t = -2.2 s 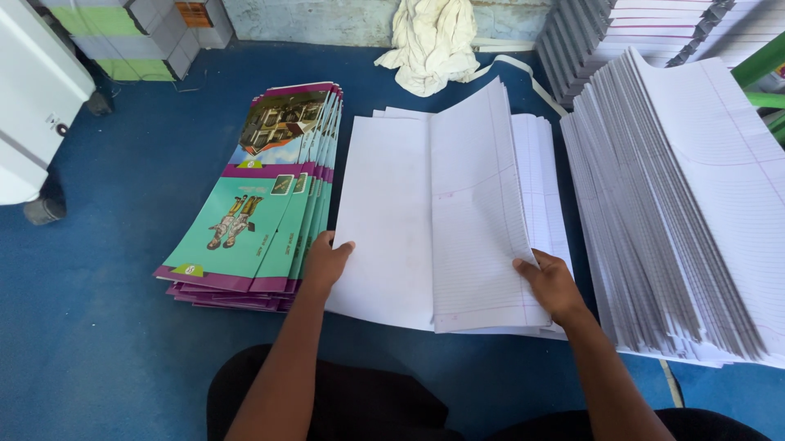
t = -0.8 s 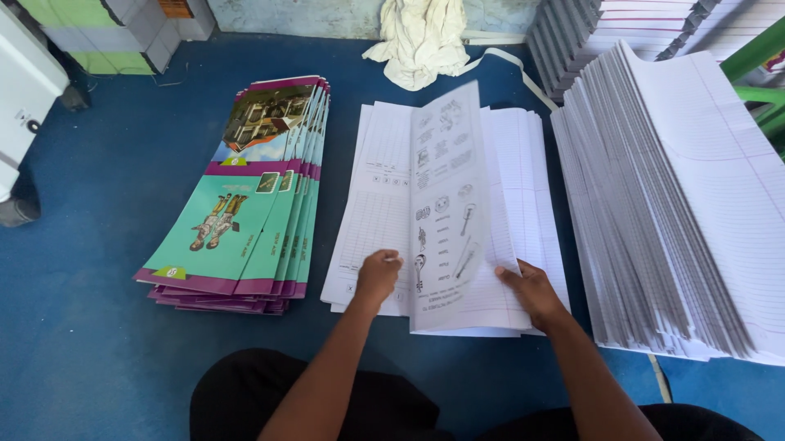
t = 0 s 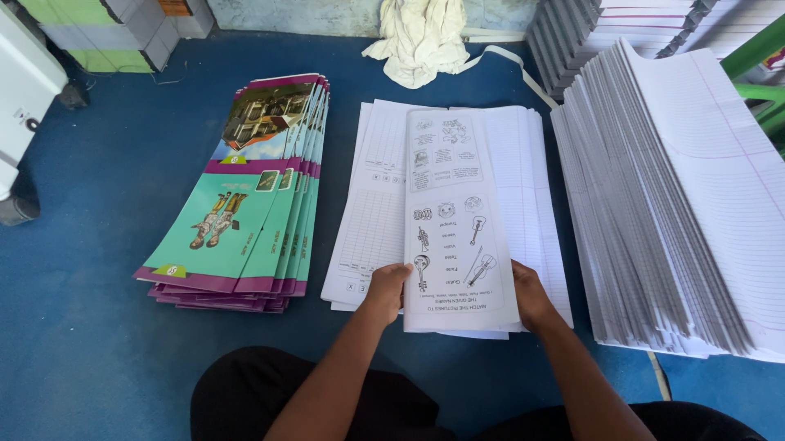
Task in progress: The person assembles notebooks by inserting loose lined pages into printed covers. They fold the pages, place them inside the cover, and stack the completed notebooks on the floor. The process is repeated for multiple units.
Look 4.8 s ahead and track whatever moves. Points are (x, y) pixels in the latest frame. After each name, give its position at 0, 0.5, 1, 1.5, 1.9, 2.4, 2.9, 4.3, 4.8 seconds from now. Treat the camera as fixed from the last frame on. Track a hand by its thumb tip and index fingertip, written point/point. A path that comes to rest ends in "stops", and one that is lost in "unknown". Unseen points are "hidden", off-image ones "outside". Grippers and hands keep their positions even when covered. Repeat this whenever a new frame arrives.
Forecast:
folded lined pages with printed outer sheet: (456, 214) (455, 213) (457, 214) (452, 214) (456, 211) (450, 218) (472, 201) (485, 216) (488, 215)
left hand: (410, 267)/(417, 269) (409, 270)/(417, 272) (410, 272)/(419, 274) (417, 274)/(423, 276) (415, 268)/(424, 272) (416, 284)/(419, 284) (416, 260)/(419, 261) (271, 236)/(253, 227) (271, 245)/(251, 211)
right hand: (496, 271)/(489, 261) (497, 272)/(492, 258) (499, 274)/(495, 258) (493, 267)/(491, 260) (519, 243)/(504, 261) (478, 274)/(478, 278) (495, 260)/(496, 253) (512, 277)/(525, 275) (513, 276)/(525, 274)

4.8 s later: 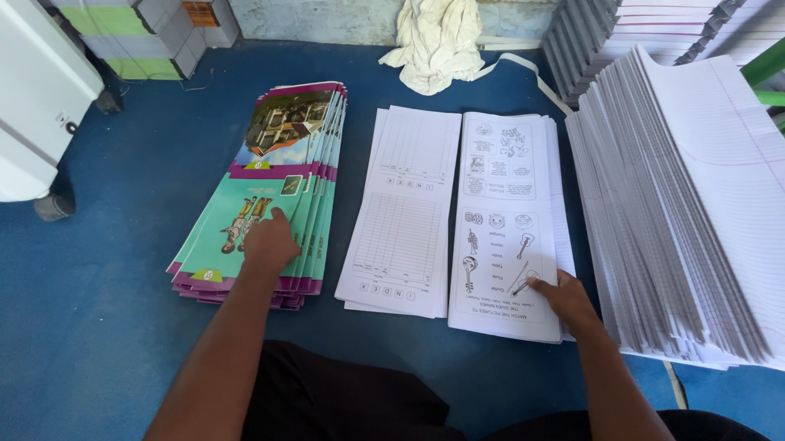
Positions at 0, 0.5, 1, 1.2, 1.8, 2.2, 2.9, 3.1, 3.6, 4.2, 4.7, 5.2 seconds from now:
folded lined pages with printed outer sheet: (503, 219) (501, 219) (501, 219) (502, 219) (508, 219) (504, 218) (507, 221) (507, 221) (515, 219) (504, 216) (480, 217) (471, 224)
teal and purple notebook cover: (266, 174) (263, 170) (359, 114) (388, 117) (419, 180) (409, 207) (413, 212) (412, 214) (412, 209) (413, 205) (409, 202) (412, 195)
left hand: (289, 245)/(271, 212) (265, 232)/(260, 221) (309, 180)/(302, 151) (332, 169)/(331, 133) (379, 196)/(381, 167) (369, 250)/(369, 230) (407, 302)/(396, 261) (413, 346)/(419, 290) (413, 325)/(417, 300) (393, 267)/(392, 268) (380, 260)/(379, 254) (415, 277)/(414, 269)
right hand: (528, 281)/(540, 279) (525, 281)/(538, 279) (530, 279)/(540, 281) (530, 279)/(541, 281) (531, 279)/(539, 280) (533, 279)/(541, 277) (533, 276)/(541, 271) (536, 277)/(543, 270) (545, 275)/(553, 271) (531, 273)/(534, 266) (500, 269)/(503, 262) (475, 268)/(475, 261)

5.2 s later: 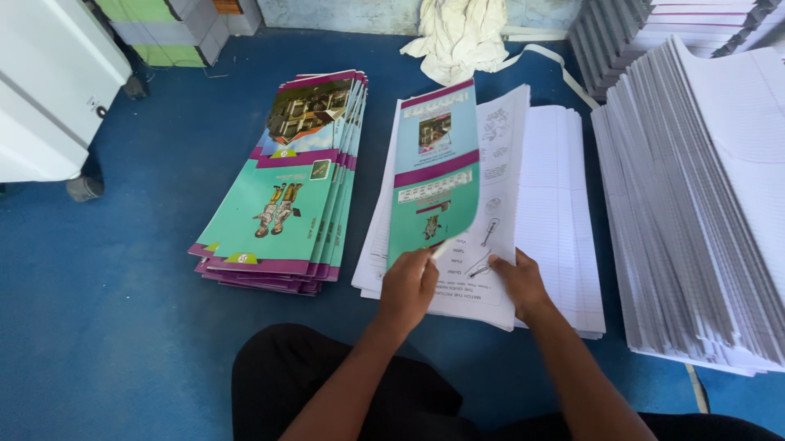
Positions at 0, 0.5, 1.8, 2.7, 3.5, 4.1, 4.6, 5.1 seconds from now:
folded lined pages with printed outer sheet: (489, 214) (480, 194) (472, 189) hidden hidden hidden hidden hidden
teal and purple notebook cover: (434, 181) (437, 189) (437, 196) (439, 207) (451, 196) (479, 131) (501, 127) (497, 136)
left hand: (432, 263)/(432, 255) (456, 296)/(454, 283) (393, 245)/(395, 229) (402, 251)/(406, 246) (411, 253)/(411, 237) (429, 157)/(427, 149) (442, 152)/(441, 138) (447, 152)/(439, 133)
right hand: (492, 258)/(491, 251) (471, 265)/(470, 248) (478, 260)/(470, 250) (474, 255)/(476, 253) (487, 214)/(490, 200) (513, 178)/(515, 162) (530, 170)/(537, 146) (526, 162)/(534, 141)

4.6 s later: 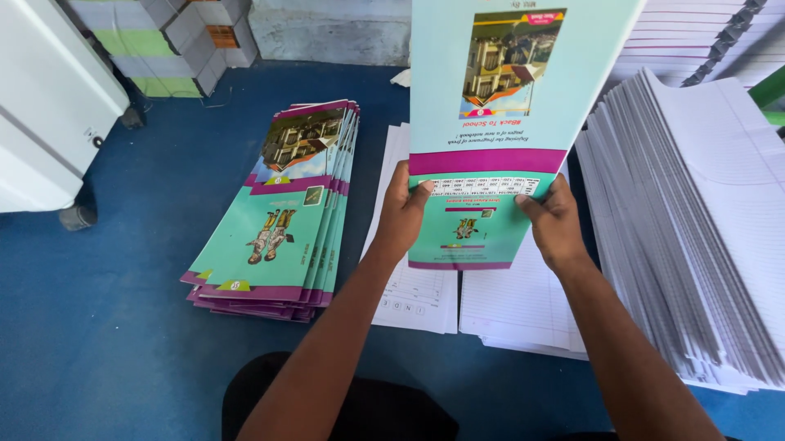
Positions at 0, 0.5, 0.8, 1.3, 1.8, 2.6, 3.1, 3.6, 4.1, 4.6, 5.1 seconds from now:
folded lined pages with printed outer sheet: hidden hidden hidden hidden hidden hidden (586, 180) (576, 209) (568, 303) (501, 419) (545, 265)
teal and purple notebook cover: (488, 157) (485, 165) (485, 166) (486, 165) (486, 166) (481, 162) (554, 154) (550, 187) (531, 228) (495, 247) (494, 252)
left hand: (433, 181)/(432, 168) (438, 182)/(430, 163) (440, 182)/(440, 166) (444, 172)/(440, 159) (448, 178)/(446, 165) (444, 177)/(444, 167) (449, 181)/(448, 182) (450, 185)/(454, 170) (451, 209)/(453, 193) (436, 230)/(424, 199) (472, 252)/(463, 236)
right hand: (518, 197)/(523, 174) (514, 190)/(520, 170) (516, 188)/(521, 170) (522, 184)/(524, 166) (522, 182)/(523, 166) (522, 182)/(522, 163) (544, 177)/(538, 184) (543, 186)/(539, 184) (534, 217)/(528, 196) (534, 231)/(537, 210) (537, 234)/(556, 203)

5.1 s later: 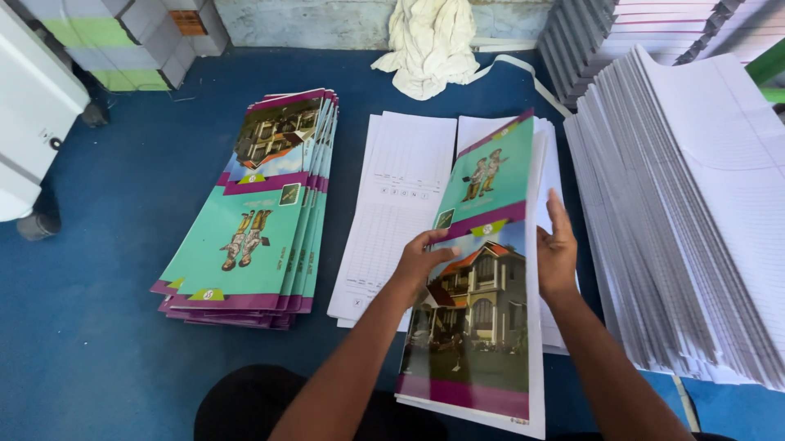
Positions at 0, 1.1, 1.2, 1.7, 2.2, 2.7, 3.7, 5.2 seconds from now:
folded lined pages with printed outer sheet: (534, 263) (485, 250) (486, 249) (492, 245) (493, 244) (489, 242) (533, 241) hidden
teal and purple notebook cover: (481, 251) (464, 245) (464, 244) (466, 234) (466, 234) (465, 232) (489, 248) (464, 253)
left hand: (458, 252)/(448, 234) (488, 255)/(477, 228) (488, 254)/(476, 227) (500, 258)/(486, 218) (502, 259)/(485, 219) (493, 248)/(483, 226) (450, 273)/(441, 266) (425, 272)/(410, 249)
right hand: (524, 230)/(544, 198) (490, 226)/(481, 219) (490, 227)/(482, 220) (495, 228)/(489, 216) (495, 229)/(487, 216) (493, 224)/(486, 216) (515, 239)/(512, 224) (510, 257)/(510, 247)

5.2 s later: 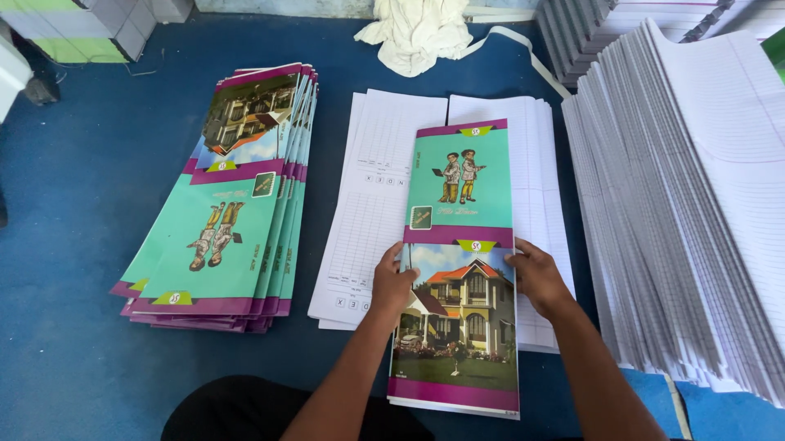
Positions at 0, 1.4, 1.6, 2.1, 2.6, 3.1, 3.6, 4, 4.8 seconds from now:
teal and purple notebook cover: (459, 251) (463, 252) (461, 255) (454, 235) (418, 192) (279, 170) (62, 205) outside outside
left hand: (417, 272)/(401, 246) (423, 267)/(419, 249) (427, 268)/(408, 244) (417, 251)/(399, 228) (382, 219)/(371, 190) (247, 200)/(232, 167) (26, 239)/(21, 209) outside outside
right hand: (507, 256)/(507, 243) (498, 255)/(493, 255) (493, 258)/(492, 257) (487, 258)/(486, 253) (463, 276)/(462, 259) (349, 278)/(349, 252) (159, 311)/(172, 287) (84, 367)/(104, 324) outside/(62, 440)

